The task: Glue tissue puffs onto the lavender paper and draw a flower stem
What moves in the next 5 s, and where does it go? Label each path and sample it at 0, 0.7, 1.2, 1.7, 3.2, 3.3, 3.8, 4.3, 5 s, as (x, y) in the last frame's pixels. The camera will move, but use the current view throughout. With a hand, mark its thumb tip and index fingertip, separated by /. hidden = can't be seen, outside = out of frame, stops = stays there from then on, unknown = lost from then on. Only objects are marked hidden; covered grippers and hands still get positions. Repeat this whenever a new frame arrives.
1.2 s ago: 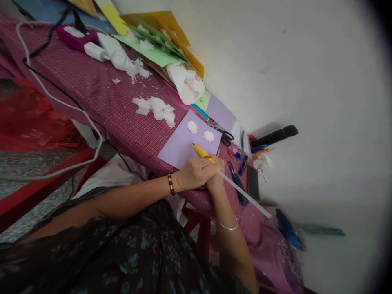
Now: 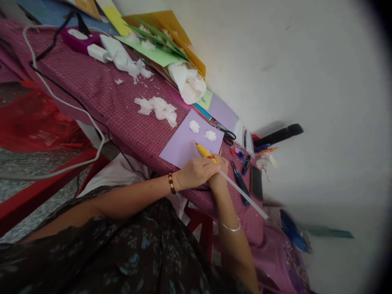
left hand: (218, 170)/(217, 170) (219, 173)/(216, 175) (219, 173)/(215, 175) (220, 174)/(216, 175) (219, 171)/(217, 168) (219, 171)/(215, 170) (219, 169)/(217, 167) (218, 168)/(220, 166) (216, 170)/(226, 162)

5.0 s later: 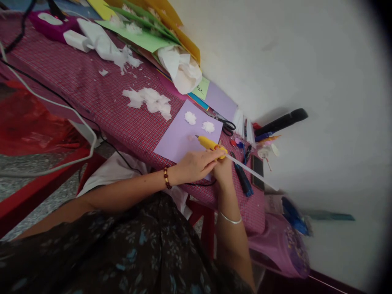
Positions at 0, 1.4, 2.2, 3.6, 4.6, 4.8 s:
yellow hot glue gun: (211, 146) (199, 127) (13, 10) (59, 53) stops
flat wooden stick: hidden hidden (216, 138) (219, 150) (232, 162) (228, 152)
small white tissue piece: hidden hidden hidden hidden (153, 66) (184, 85)
left hand: (215, 163)/(224, 154) (199, 155)/(196, 146) (18, 33)/outside unknown
right hand: (209, 151)/(210, 150) (206, 128)/(196, 126) (208, 150)/(208, 150) (221, 149)/(221, 147) (222, 157)/(225, 154) (219, 155)/(222, 153)

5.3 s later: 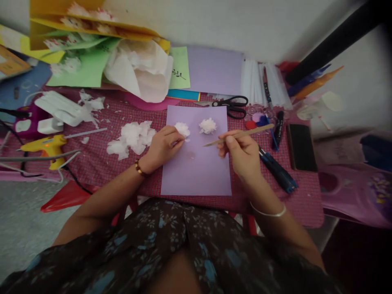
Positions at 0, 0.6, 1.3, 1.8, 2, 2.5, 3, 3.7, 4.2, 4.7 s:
flat wooden stick: (240, 135) (219, 135) (217, 138) (214, 139) (223, 134) (217, 138) (217, 137) (221, 137) stops
small white tissue piece: (186, 140) (189, 148) (192, 151) (193, 150) (193, 151) (192, 151) stops
left hand: (183, 139)/(183, 142) (185, 150)/(186, 152) (188, 152)/(190, 154) (189, 150)/(191, 151) (188, 149)/(189, 151) (188, 149)/(189, 153) (180, 141)/(185, 138) (126, 146)/(128, 145) (156, 153)/(157, 153) (155, 147)/(153, 149)
right hand: (228, 138)/(221, 140) (209, 138)/(205, 140) (206, 143)/(201, 146) (204, 144)/(199, 148) (212, 139)/(207, 142) (208, 142)/(203, 144) (209, 138)/(205, 141) (213, 137)/(211, 139) stops

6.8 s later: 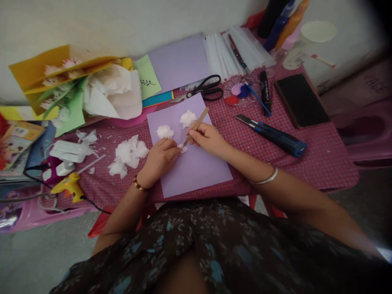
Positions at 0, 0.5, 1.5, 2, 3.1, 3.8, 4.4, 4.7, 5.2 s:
small white tissue piece: hidden hidden hidden hidden hidden hidden (117, 169) (101, 165) (144, 135)
left hand: (181, 151)/(181, 153) (181, 150)/(180, 153) (163, 163)/(162, 169) (160, 178)/(160, 191) (156, 180)/(155, 181) (70, 204)/(73, 200) (111, 172)/(115, 166) (92, 169)/(95, 170) (144, 138)/(140, 138)
right hand: (188, 132)/(187, 134) (186, 134)/(186, 137) (189, 129)/(189, 132) (193, 127)/(193, 130) (193, 133)/(192, 135) (193, 134)/(194, 134) (192, 138)/(197, 133) (193, 135)/(196, 134) (187, 140)/(192, 141)

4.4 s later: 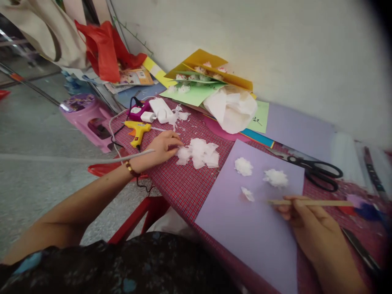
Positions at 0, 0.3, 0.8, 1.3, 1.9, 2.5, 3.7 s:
flat wooden stick: (309, 203) (309, 205) (310, 207) (297, 202) (300, 201) (302, 201) (297, 201)
small white tissue piece: (183, 151) (185, 140) (256, 158) (249, 162) (246, 166) (250, 183) (247, 190)
left hand: (178, 149)/(183, 148) (180, 137)/(177, 138) (252, 159)/(251, 157) (244, 160)/(244, 158) (239, 164)/(243, 163) (246, 179)/(246, 177) (239, 190)/(237, 193)
right hand: (291, 201)/(287, 198) (289, 199)/(284, 197) (289, 201)/(286, 203) (279, 195)/(274, 196) (282, 194)/(277, 198) (284, 194)/(280, 198) (279, 193)/(274, 194)

